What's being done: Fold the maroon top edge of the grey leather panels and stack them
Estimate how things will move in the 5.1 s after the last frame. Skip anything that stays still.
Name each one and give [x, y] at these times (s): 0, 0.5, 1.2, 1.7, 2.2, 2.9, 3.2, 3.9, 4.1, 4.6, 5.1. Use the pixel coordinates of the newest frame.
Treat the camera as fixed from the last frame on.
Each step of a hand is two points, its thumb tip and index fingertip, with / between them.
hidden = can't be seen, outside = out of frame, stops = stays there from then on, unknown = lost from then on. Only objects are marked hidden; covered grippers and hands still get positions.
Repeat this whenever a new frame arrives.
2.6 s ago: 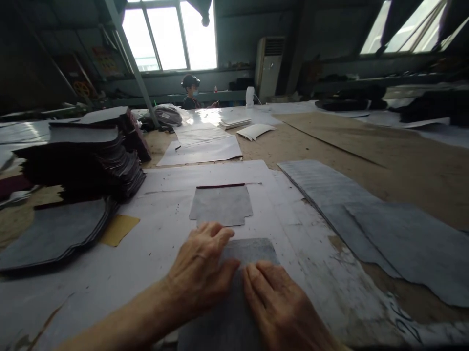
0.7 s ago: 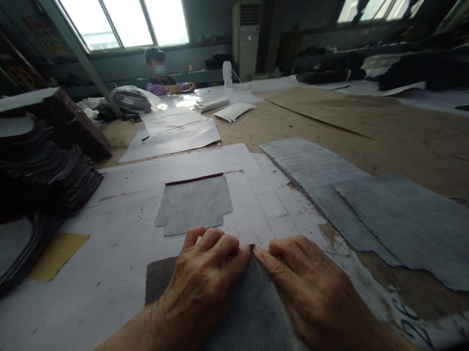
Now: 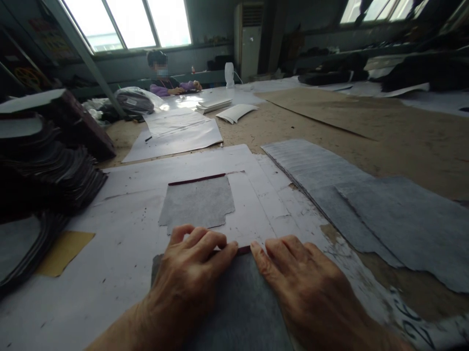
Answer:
grey leather panel with maroon back: [234, 312] [223, 315] [213, 321] [202, 319] [194, 304] [190, 311] [192, 302] [196, 305] [194, 310] [199, 323] [205, 305]
left hand: [223, 251]/[240, 246] [204, 259]/[224, 250] [206, 258]/[222, 253] [170, 263]/[196, 257] [170, 266]/[192, 256] [151, 271]/[174, 261] [135, 269]/[164, 253] [139, 322]/[168, 293] [140, 326]/[168, 299] [155, 309]/[165, 259] [155, 311]/[162, 273]
right hand: [278, 265]/[253, 248] [265, 272]/[238, 254] [247, 251]/[228, 253] [232, 261]/[214, 251] [202, 267]/[195, 270] [193, 264]/[182, 263] [190, 266]/[174, 270] [194, 267]/[158, 261] [193, 258]/[159, 254] [192, 269]/[172, 260] [238, 252]/[223, 253]

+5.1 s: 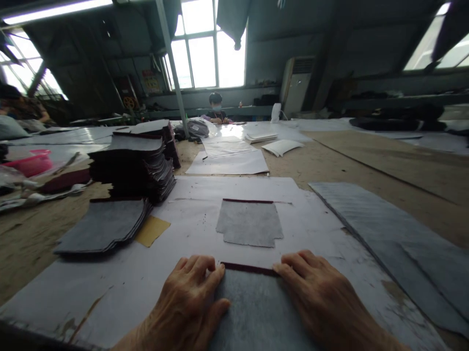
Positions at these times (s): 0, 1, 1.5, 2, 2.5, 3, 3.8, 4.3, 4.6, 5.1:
grey leather panel with maroon back: [258, 314] [252, 244] [250, 225] [247, 218] [249, 221] stops
grey leather panel with maroon back: [467, 299] [467, 299] [467, 299] [467, 299] [467, 299] [467, 299] [467, 299] [467, 299] [467, 299] [458, 296]

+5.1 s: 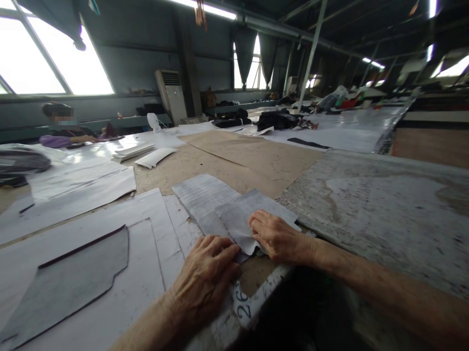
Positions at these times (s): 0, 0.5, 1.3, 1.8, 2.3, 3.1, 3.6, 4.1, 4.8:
grey leather panel with maroon back: [253, 218] [254, 217] [257, 216] [275, 200] [299, 179] outside outside outside outside
left hand: [237, 262]/[246, 252] [235, 259]/[240, 248] [235, 252]/[237, 243] [239, 252]/[237, 239] [217, 242]/[218, 226] outside [104, 330]/[119, 309] [109, 326]/[120, 287] [92, 336]/[107, 317]
right hand: [255, 235]/[253, 239] [256, 234]/[255, 238] [257, 197]/[259, 203] unknown

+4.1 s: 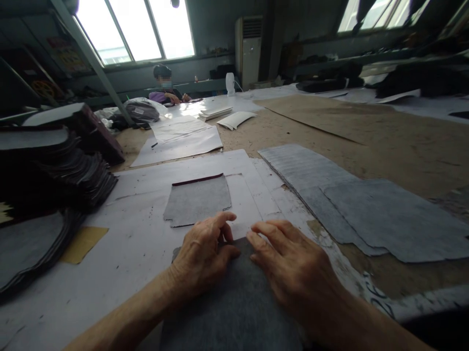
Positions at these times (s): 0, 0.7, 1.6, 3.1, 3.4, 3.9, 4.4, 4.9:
grey leather panel with maroon back: [229, 304] [230, 296] [229, 296] [217, 298] [207, 299] [199, 293] [190, 295] [186, 290]
left hand: [231, 248]/[238, 224] [221, 249]/[231, 242] [215, 254]/[233, 249] [201, 248]/[218, 244] [183, 252]/[205, 252] [182, 256]/[201, 255] [163, 255]/[183, 253] [152, 255]/[174, 248]
right hand: [263, 252]/[246, 240] [251, 243]/[245, 238] [261, 248]/[249, 251] [244, 248]/[228, 253] [237, 254]/[220, 244] [212, 261]/[202, 261] [208, 260]/[192, 252] [193, 258]/[178, 262]

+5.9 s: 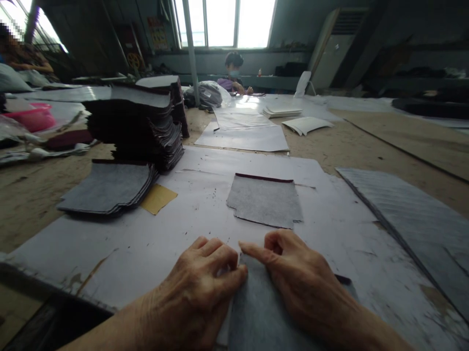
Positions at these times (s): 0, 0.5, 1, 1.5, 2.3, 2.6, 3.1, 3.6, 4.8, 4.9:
grey leather panel with maroon back: [275, 314] [288, 302] [307, 275] [274, 199] [265, 203] [269, 201] stops
grey leather panel with maroon back: outside outside outside outside outside outside outside hidden [305, 320] [309, 322]
left hand: [228, 292]/[249, 278] [240, 267]/[257, 247] [245, 231]/[248, 235] [247, 169]/[247, 174] [241, 173]/[243, 175] unknown
right hand: [277, 261]/[244, 246] [289, 268]/[283, 271] [330, 252]/[332, 268] [292, 174]/[292, 179] [284, 180]/[287, 179] [377, 228]/[367, 220] outside unknown

